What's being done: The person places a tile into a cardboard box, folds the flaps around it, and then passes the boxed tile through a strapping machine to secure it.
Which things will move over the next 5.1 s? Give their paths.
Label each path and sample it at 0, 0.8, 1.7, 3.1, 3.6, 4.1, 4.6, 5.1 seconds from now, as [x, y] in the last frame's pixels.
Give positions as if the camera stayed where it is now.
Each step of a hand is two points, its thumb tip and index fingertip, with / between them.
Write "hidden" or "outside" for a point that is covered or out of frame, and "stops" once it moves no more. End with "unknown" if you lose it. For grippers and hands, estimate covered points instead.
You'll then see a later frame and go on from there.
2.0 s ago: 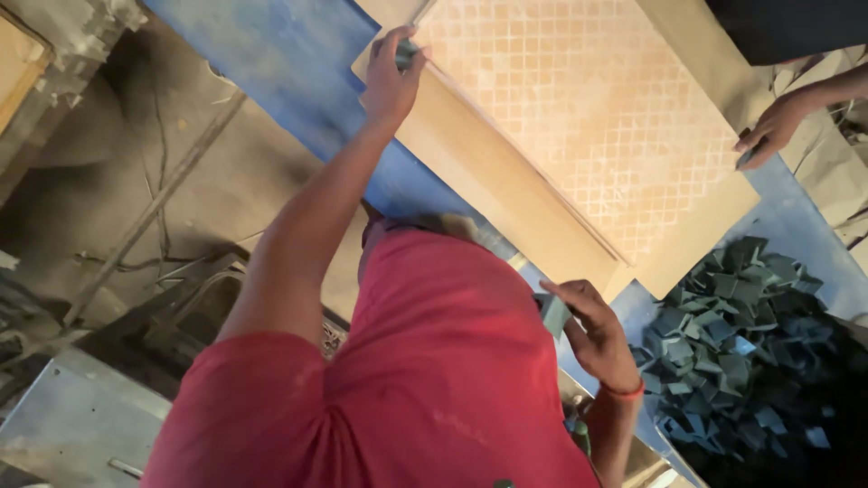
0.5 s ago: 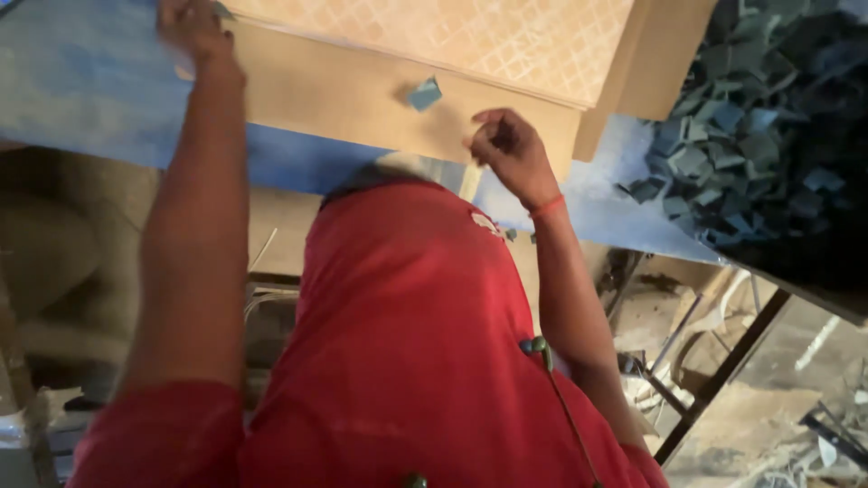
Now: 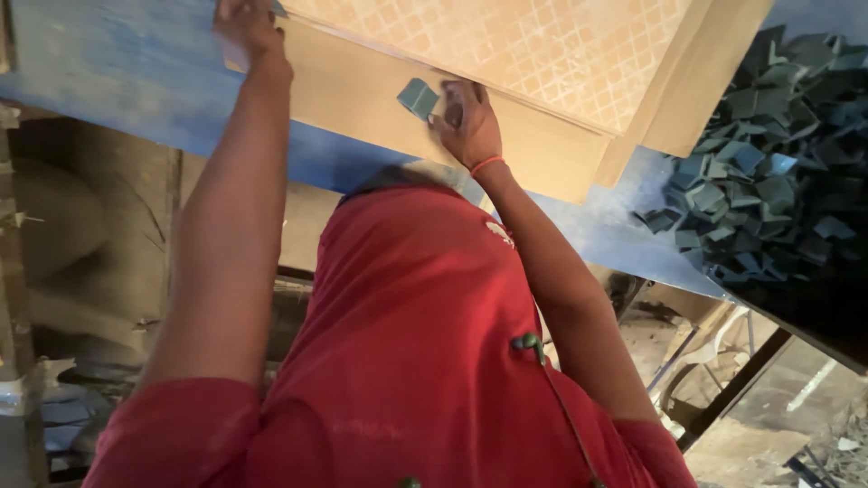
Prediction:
yellow cardboard box: [481, 47] [481, 47] [479, 41] [529, 54] [554, 8] outside outside [470, 303]
beige grid-patterned tile: [502, 34] [502, 34] [502, 34] [502, 34] [500, 12] outside [498, 3] [431, 262]
dark green corner protector: [277, 8] [260, 1] outside hidden hidden hidden hidden hidden
dark green corner protector: [418, 98] [631, 144] [623, 132] hidden hidden hidden hidden hidden
right hand: [431, 119]/[446, 83] [630, 152]/[636, 153] [632, 125]/[636, 126] [599, 160]/[588, 136] [579, 149]/[586, 132] [590, 104]/[621, 87] [576, 127]/[600, 113] [466, 350]/[490, 336]

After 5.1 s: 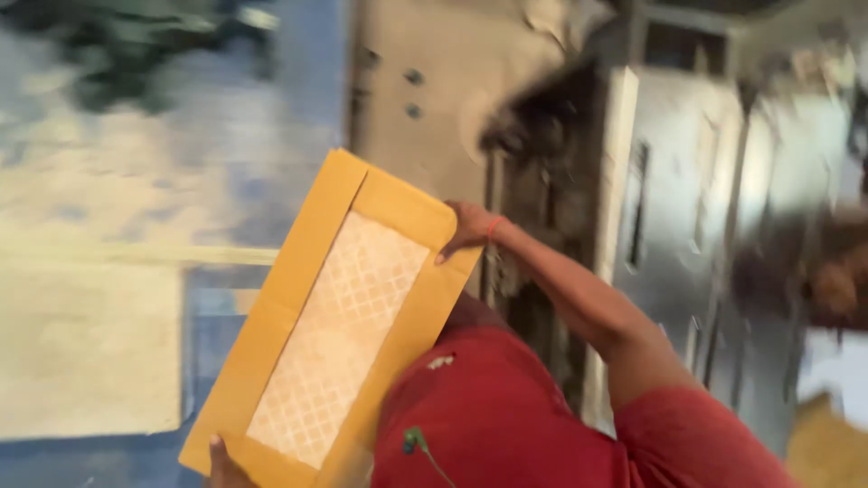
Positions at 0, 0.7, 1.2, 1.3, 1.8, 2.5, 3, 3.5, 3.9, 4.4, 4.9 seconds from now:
yellow cardboard box: [336, 332] [622, 280] [623, 275] [621, 277] [624, 278] [624, 278] [641, 268] [739, 275] [742, 290] [751, 298] hidden
beige grid-patterned tile: [339, 336] [598, 287] [600, 271] [598, 273] [603, 272] [599, 275] [616, 271] [742, 275] [748, 288] [759, 302] hidden
left hand: [213, 449]/[222, 437] [506, 240]/[484, 223] [599, 241]/[606, 201] [596, 241]/[603, 200] [593, 241]/[602, 198] [513, 230]/[476, 208] [540, 217]/[536, 213] [643, 221]/[561, 199] [577, 253]/[543, 225] [404, 301]/[386, 291] [346, 308]/[334, 304]
right hand: [439, 261]/[435, 214] [722, 336]/[749, 307] [656, 328]/[676, 353] [655, 327]/[676, 353] [662, 329]/[683, 353] [634, 335]/[653, 357] [659, 328]/[677, 349] [675, 317]/[687, 334] [665, 286]/[696, 286] [622, 281]/[655, 269] [333, 90]/[326, 64]

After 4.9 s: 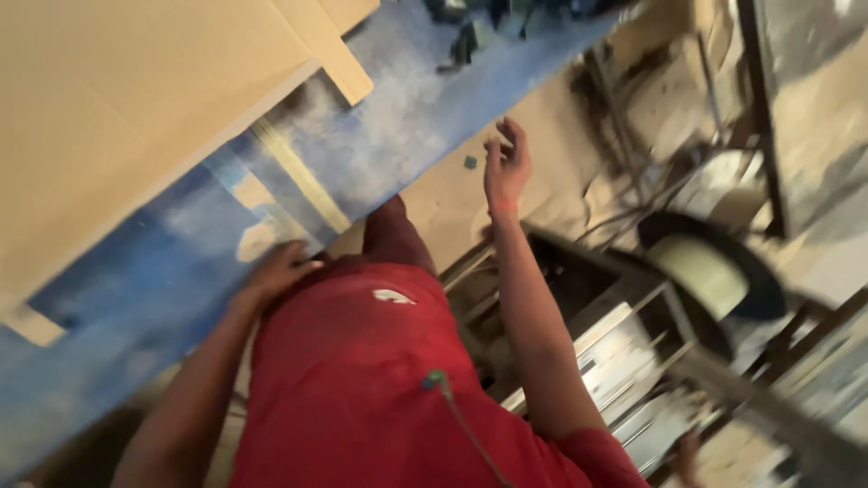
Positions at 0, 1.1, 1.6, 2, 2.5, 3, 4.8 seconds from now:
dark green corner protector: hidden [359, 145] [278, 207] [282, 233] [199, 274] [162, 305] hidden
dark green corner protector: hidden hidden [450, 40] [470, 6] [428, 79] hidden [396, 131]
left hand: [320, 265]/[310, 249] [294, 243]/[267, 201] [297, 216]/[282, 189] [299, 225]/[276, 213] [215, 265]/[183, 261] [166, 299]/[153, 290] outside
right hand: [493, 141]/[508, 122] [385, 138]/[374, 128] [451, 69]/[448, 49] [479, 29]/[470, 9] [430, 99]/[428, 66] [377, 231]/[368, 221] [396, 123]/[395, 131]

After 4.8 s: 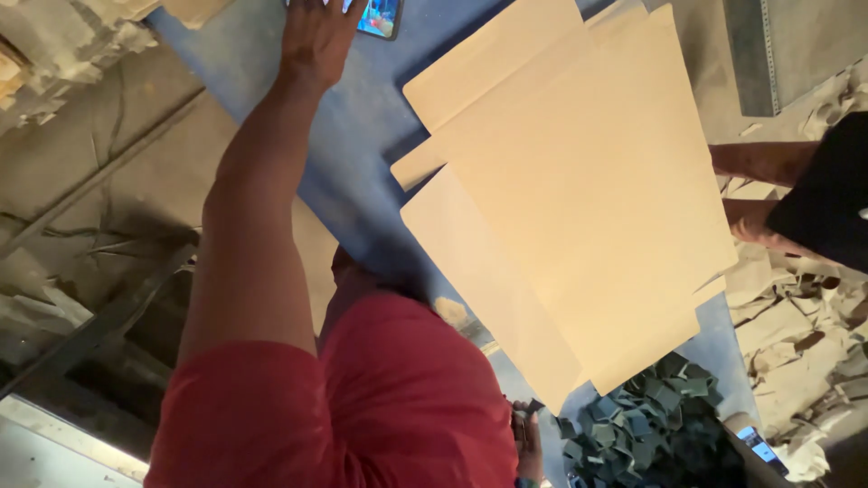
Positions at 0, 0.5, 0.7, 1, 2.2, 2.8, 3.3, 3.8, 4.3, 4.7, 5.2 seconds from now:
dark green corner protector: hidden hidden hidden hidden [404, 227] [391, 247] [393, 233] [394, 213] [396, 211] stops
dark green corner protector: [526, 408] [533, 397] [535, 398] [535, 394] [554, 389] [561, 405] [557, 408] stops
flat cardboard box blank: [570, 203] [570, 203] [570, 203] [570, 203] [572, 214] [580, 248] stops
right hand: [538, 417]/[524, 404] [536, 408]/[531, 393] [546, 404]/[531, 394] [540, 401]/[531, 389] [573, 399]/[560, 381] [578, 415]/[565, 399] [575, 422]/[561, 400] stops

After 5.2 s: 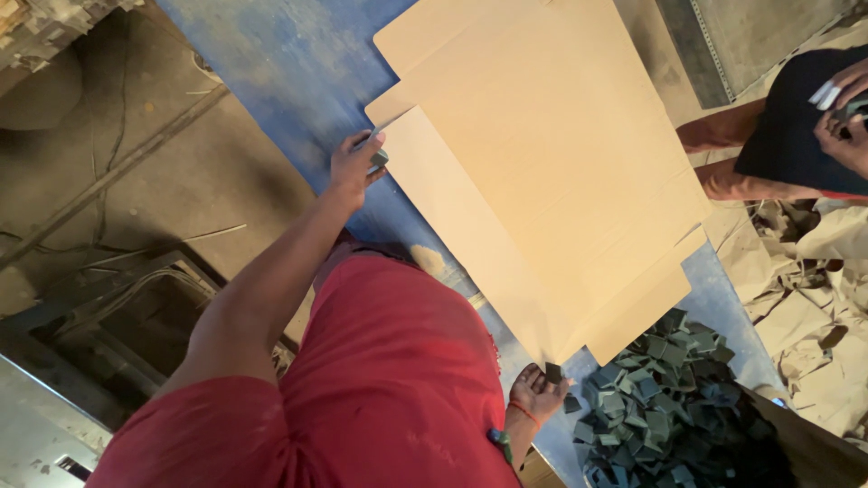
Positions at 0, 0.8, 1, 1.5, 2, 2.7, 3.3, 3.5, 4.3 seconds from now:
dark green corner protector: [373, 153] [350, 154] [351, 151] [351, 141] [358, 152] [379, 158] [381, 156] [380, 158] [364, 155]
dark green corner protector: [553, 373] [536, 371] [536, 365] [532, 361] [530, 367] [544, 369] [541, 367] [539, 369] [544, 384]
left hand: [380, 136]/[371, 133] [359, 129]/[360, 136] [359, 125]/[357, 131] [344, 115]/[347, 138] [356, 135]/[359, 140] [381, 138]/[383, 140] [382, 141]/[384, 131] [380, 141]/[383, 132] [366, 140]/[362, 133]
right hand: [574, 382]/[560, 371] [549, 381]/[537, 383] [546, 375]/[536, 372] [541, 368]/[536, 359] [550, 370]/[545, 361] [561, 373]/[550, 364] [559, 372]/[552, 361] [559, 373]/[550, 363] [556, 390]/[550, 380]

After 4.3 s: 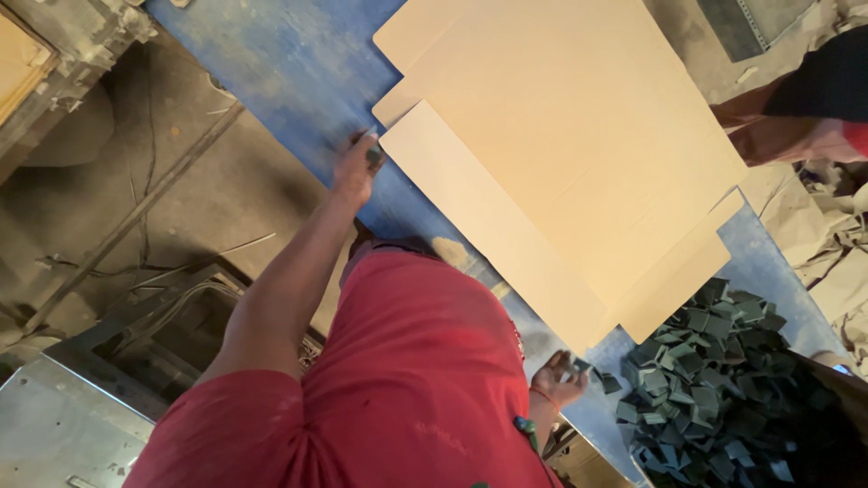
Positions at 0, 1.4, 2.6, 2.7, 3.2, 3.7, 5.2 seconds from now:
dark green corner protector: [372, 152] [358, 137] [368, 132] [368, 130] [368, 130] [372, 128] [369, 119]
dark green corner protector: [576, 366] [586, 372] [603, 375] [601, 374] [593, 361] [587, 358] [597, 347]
flat cardboard box blank: [563, 156] [563, 156] [563, 156] [563, 156] [557, 145] [555, 147] [509, 184]
left hand: [372, 137]/[367, 130] [364, 135]/[362, 127] [372, 133]/[373, 128] [374, 133]/[376, 129] [373, 134]/[374, 130] [376, 133]/[375, 126] [371, 117]/[368, 118]
right hand: [589, 371]/[583, 361] [591, 377]/[580, 373] [615, 385]/[592, 370] [616, 381]/[594, 366] [611, 366]/[586, 350] [605, 364]/[584, 350] [597, 354]/[592, 344]

